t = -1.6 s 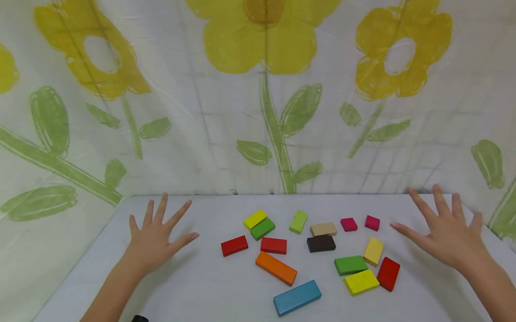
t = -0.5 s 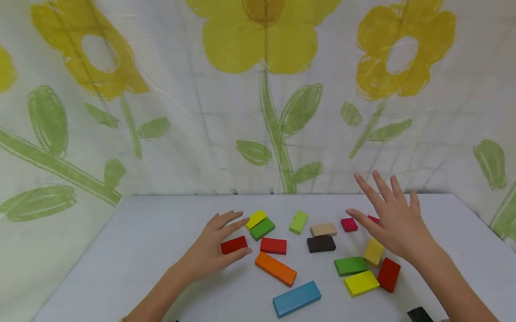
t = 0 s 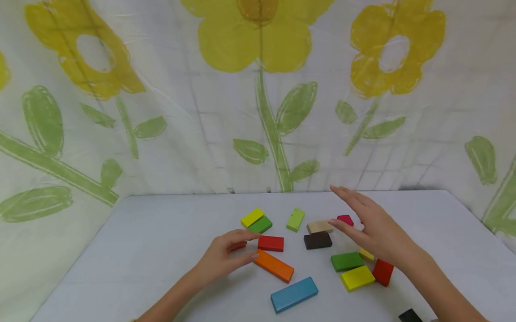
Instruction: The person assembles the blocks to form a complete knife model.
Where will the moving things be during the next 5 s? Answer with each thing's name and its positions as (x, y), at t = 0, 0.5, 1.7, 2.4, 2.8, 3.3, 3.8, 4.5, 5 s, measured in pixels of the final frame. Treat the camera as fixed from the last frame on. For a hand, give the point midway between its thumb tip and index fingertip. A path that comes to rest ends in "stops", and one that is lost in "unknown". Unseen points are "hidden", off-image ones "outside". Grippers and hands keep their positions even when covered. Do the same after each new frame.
long orange block: (274, 266) (273, 266) (264, 270) (247, 276) (247, 276) (246, 276) (244, 274) (246, 262) (246, 262)
long blue block: (294, 294) (294, 294) (294, 294) (294, 293) (292, 285) (289, 275) (287, 273) (287, 263) (287, 261)
left hand: (257, 246) (260, 257) (258, 267) (241, 274) (241, 275) (241, 275) (239, 273) (242, 263) (241, 261)
right hand: (328, 206) (304, 239) (293, 291) (293, 289) (293, 283) (289, 274) (286, 273) (285, 262) (285, 260)

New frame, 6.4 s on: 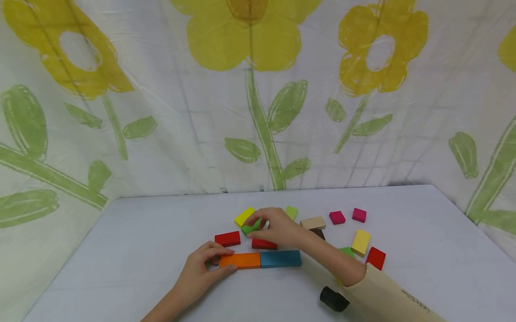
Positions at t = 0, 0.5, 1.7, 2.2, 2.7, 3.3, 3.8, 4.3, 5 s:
long orange block: (239, 261) (240, 261) (240, 260) (241, 260) (244, 259) (248, 257) stops
red block: (227, 239) (228, 240) (237, 234) (262, 233) (288, 235) (303, 244) (306, 249) (312, 250) (316, 253)
left hand: (233, 259) (232, 260) (233, 260) (240, 259) (261, 257) (262, 258) stops
right hand: (244, 233) (228, 234) (238, 234) (263, 233) (289, 236) (303, 246) (308, 250) (313, 251) (317, 254)

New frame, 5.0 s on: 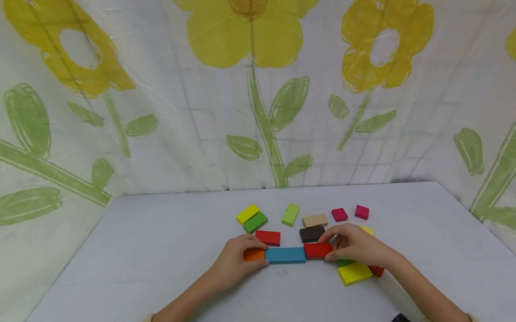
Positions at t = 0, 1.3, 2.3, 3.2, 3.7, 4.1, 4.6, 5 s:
green block: (256, 222) (256, 222) (256, 222) (255, 223) (259, 219) (259, 220) (267, 216) (287, 217)
left hand: (267, 257) (267, 256) (266, 256) (267, 256) (266, 256) (267, 257) (266, 253) (256, 250)
right hand: (319, 251) (319, 254) (293, 220) (253, 219) (256, 220) (254, 222) (262, 217) (282, 218)

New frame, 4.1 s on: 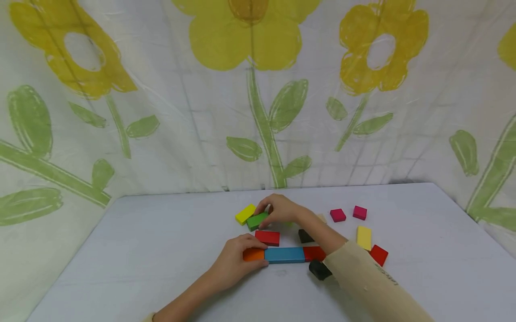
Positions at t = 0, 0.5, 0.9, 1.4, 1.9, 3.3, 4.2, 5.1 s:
green block: (259, 220) (267, 216) (286, 217) (310, 222) (330, 232) (346, 250) stops
wide green block: (345, 257) (345, 257) (345, 257) (345, 257) (345, 257) (354, 264) stops
wide yellow block: (350, 270) (350, 270) (350, 270) (350, 270) (350, 270) (357, 281) stops
left hand: (267, 256) (265, 253) (255, 250) (253, 256) stops
right hand: (254, 222) (261, 217) (281, 218) (305, 224) (326, 235) (342, 252) (340, 252) (337, 242)

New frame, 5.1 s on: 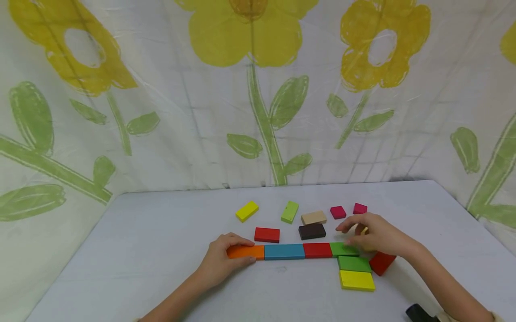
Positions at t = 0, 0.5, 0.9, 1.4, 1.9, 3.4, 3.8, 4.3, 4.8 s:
narrow yellow block: (248, 211) (248, 211) (248, 211) (248, 211) (247, 211) (260, 213) (274, 212) (301, 214) (328, 221)
right hand: (337, 239) (307, 212) (276, 202) (250, 199) (242, 208) (254, 214) (268, 213) (295, 216) (322, 222)

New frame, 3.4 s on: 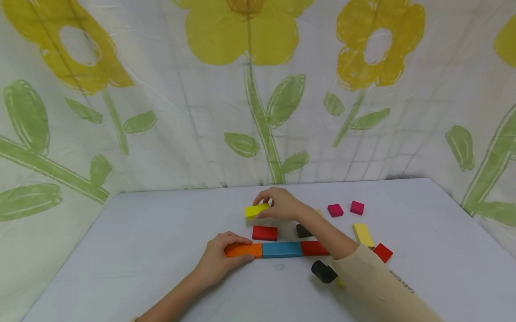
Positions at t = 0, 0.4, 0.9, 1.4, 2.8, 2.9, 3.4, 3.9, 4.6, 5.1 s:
narrow yellow block: (257, 211) (271, 210) (298, 212) (324, 219) (365, 236) (366, 238) (369, 241) stops
pale yellow block: (364, 235) (364, 235) hidden hidden hidden hidden hidden (385, 237) stops
right hand: (252, 212) (265, 211) (292, 214) (319, 220) (362, 237) (363, 238) (363, 243) stops

